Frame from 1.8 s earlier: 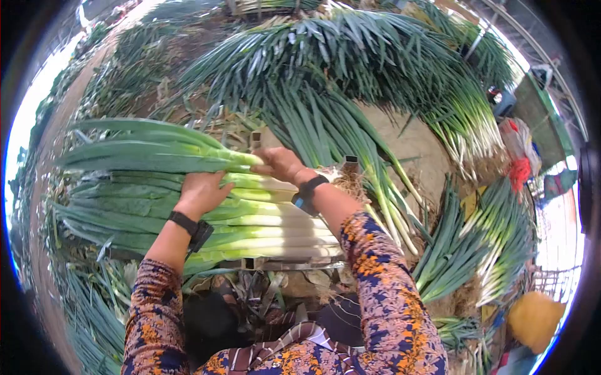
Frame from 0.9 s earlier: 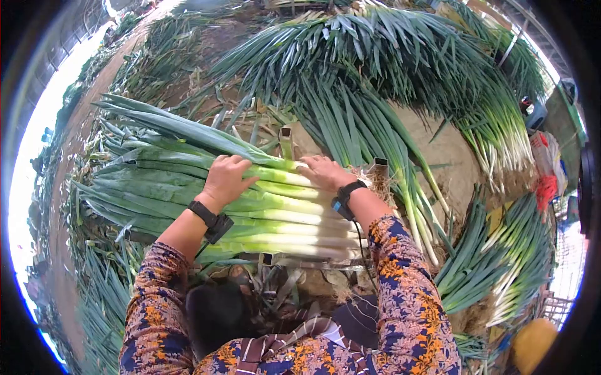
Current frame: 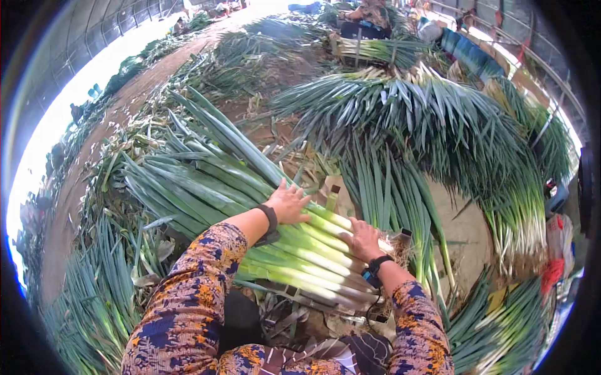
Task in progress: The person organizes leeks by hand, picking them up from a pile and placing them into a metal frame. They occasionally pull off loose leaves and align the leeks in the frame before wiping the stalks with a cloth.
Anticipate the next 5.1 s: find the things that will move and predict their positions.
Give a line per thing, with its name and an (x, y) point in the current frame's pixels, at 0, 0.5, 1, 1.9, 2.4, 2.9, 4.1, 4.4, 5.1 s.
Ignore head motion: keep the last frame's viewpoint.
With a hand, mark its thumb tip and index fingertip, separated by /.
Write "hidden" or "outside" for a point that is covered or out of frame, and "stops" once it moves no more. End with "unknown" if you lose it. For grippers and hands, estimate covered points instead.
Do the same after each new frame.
long leek with blue-green leaves: (297, 197) (310, 200) stops
thick leek with fanned leaves: hidden hidden hidden hidden hidden (416, 362) (377, 229) (248, 216) (271, 249)
left hand: (309, 218)/(307, 194) (300, 239)/(309, 210) unknown
right hand: (340, 235)/(351, 218) (332, 258)/(344, 234) (328, 298)/(341, 270) (425, 306)/(426, 303) (372, 295)/(377, 294) (402, 367)/(409, 371) (378, 310)/(390, 288) (312, 262)/(314, 238) (314, 273)/(317, 257)

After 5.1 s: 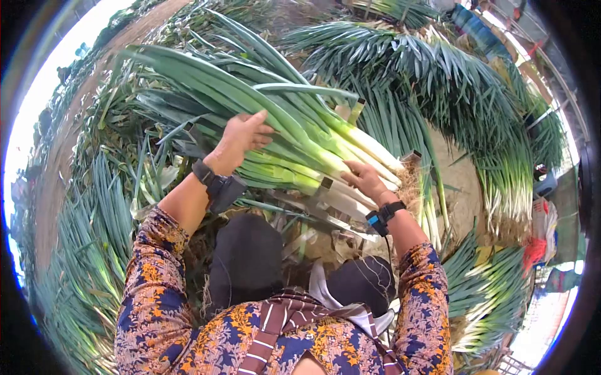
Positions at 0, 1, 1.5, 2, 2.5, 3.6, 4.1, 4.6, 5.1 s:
thick leek with fanned leaves: (305, 145) (312, 115) (290, 149) (283, 161) (294, 168) (301, 171) stops
left hand: (264, 111)/(265, 122) (228, 58)/(248, 52) (214, 107)/(224, 104) (210, 128)/(201, 123) (279, 173)/(294, 158) (290, 172)/(299, 166) (279, 165)/(296, 158) stops
right hand: (340, 175)/(341, 162) (361, 163)/(358, 174) (338, 177)/(337, 171) (335, 189)/(334, 177) (357, 205)/(358, 194) (372, 215)/(376, 210) (387, 218)/(388, 218) (375, 230)/(377, 227) (381, 221)/(388, 212)

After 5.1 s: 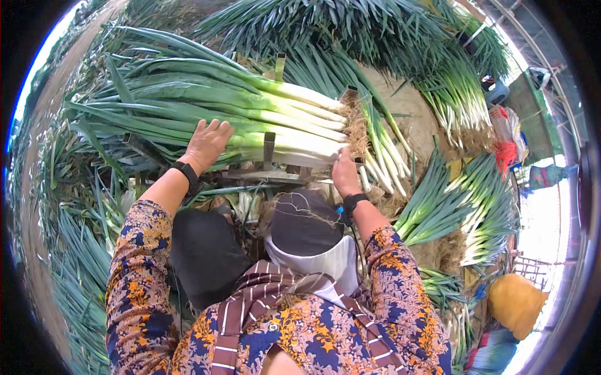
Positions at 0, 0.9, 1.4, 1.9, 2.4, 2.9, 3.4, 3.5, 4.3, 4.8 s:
thick leek with fanned leaves: (238, 140) (238, 140) (238, 140) (238, 140) (245, 138) (238, 120) (230, 118) (230, 118) (232, 123) (238, 125)
small white cloth: hidden (338, 158) (336, 159) (330, 161) (331, 160) (321, 156) (352, 194) (350, 223) (339, 144) (356, 132)
left hand: (220, 145)/(231, 128) (220, 140)/(233, 128) (221, 140)/(233, 129) (221, 142)/(233, 128) (233, 142)/(247, 127) (224, 125)/(236, 111) (217, 124)/(232, 111) (218, 123)/(233, 109) (220, 131)/(234, 115) (220, 133)/(236, 116)
right hand: (337, 160)/(341, 150) (338, 163)/(340, 156) (333, 164)/(333, 156) (331, 163)/(328, 159) (334, 162)/(331, 159) (322, 155)/(326, 151) (350, 208)/(351, 205) (353, 226)/(349, 218) (338, 148)/(338, 146) (355, 133)/(354, 133)

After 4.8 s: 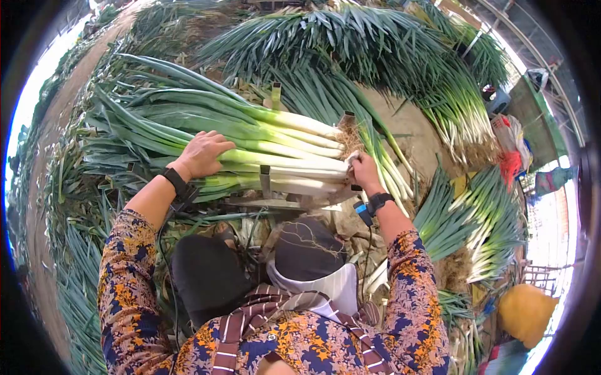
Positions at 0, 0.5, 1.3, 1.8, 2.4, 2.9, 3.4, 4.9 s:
thick leek with fanned leaves: (235, 156) (237, 163) (246, 170) (250, 168) (250, 168) (250, 168) (250, 168) (255, 111)
leek with a bent leaf: hidden hidden hidden hidden (405, 253) (408, 252) (426, 230) (250, 78)
small white cloth: (353, 157) (363, 233) hidden hidden hidden hidden hidden hidden
left hand: (217, 164)/(233, 148) (220, 166)/(235, 153) (235, 173)/(246, 161) (235, 176)/(248, 160) (231, 184)/(244, 162) (241, 177)/(254, 159) (243, 178)/(250, 160) (245, 113)/(255, 102)
right hand: (352, 160)/(351, 159) (368, 236)/(366, 230) (336, 182)/(339, 179) (397, 256)/(396, 260) (387, 258)/(393, 260) (398, 253)/(399, 259) (415, 241)/(423, 239) (281, 113)/(284, 92)

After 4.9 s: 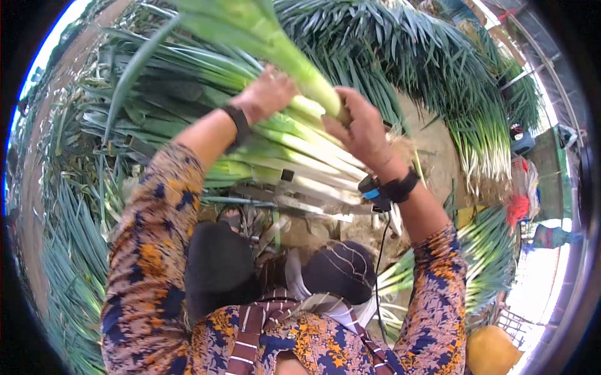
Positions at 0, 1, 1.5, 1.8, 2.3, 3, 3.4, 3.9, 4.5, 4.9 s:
thick leek with fanned leaves: (286, 98) (273, 89) stops
leek with a bent leaf: (296, 66) (251, 154) (263, 161) (266, 163) (265, 166) (263, 161) (261, 164) (259, 161) (256, 159) (261, 164)
left hand: (275, 99)/(290, 89) (232, 160)/(248, 138) (253, 168)/(259, 150) (256, 169)/(262, 153) (260, 170)/(260, 160) (179, 129)/(165, 107) (156, 92)/(146, 88) (136, 77)/(126, 82) (250, 137)/(249, 120) (257, 158)/(248, 147)
right hand: (325, 119)/(333, 93) (301, 181)/(302, 168) (347, 195)/(345, 188) (357, 197)/(357, 193) (353, 191)/(353, 186) (325, 191)/(328, 181) (325, 190)/(326, 181) (332, 190)/(327, 181) stops

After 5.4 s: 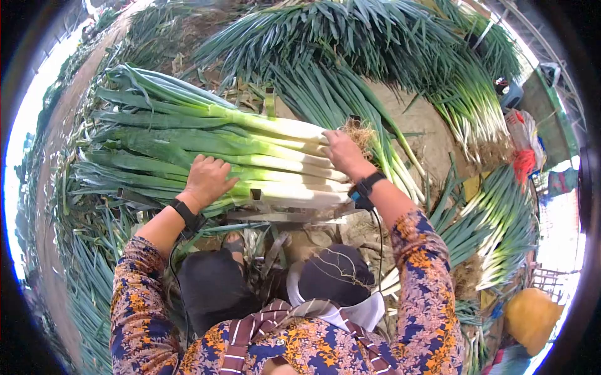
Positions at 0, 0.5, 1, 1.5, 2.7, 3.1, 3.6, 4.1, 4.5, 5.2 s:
thick leek with fanned leaves: (235, 117) (232, 134) (227, 151) (228, 141) (235, 163) (239, 174) (244, 174) (251, 173) stops
slender leek: hidden hidden hidden hidden hidden hidden hidden hidden (406, 262) (431, 213)
left hand: (234, 180)/(223, 174) (233, 180)/(230, 171) (213, 160)/(219, 136) (219, 145)/(218, 128) (227, 169)/(236, 155) (236, 176)/(235, 171) (242, 177)/(242, 167) (241, 187)/(250, 162) (238, 183)/(245, 160) (246, 183)/(241, 164)
right hand: (323, 150)/(323, 137) (305, 164)/(302, 150) (308, 182)/(306, 166) (327, 178)/(329, 165) (328, 188)/(326, 176) (327, 190)/(326, 180) (323, 190)/(329, 181) (398, 199)/(399, 190) (390, 268)/(396, 271) (414, 226)/(421, 223)

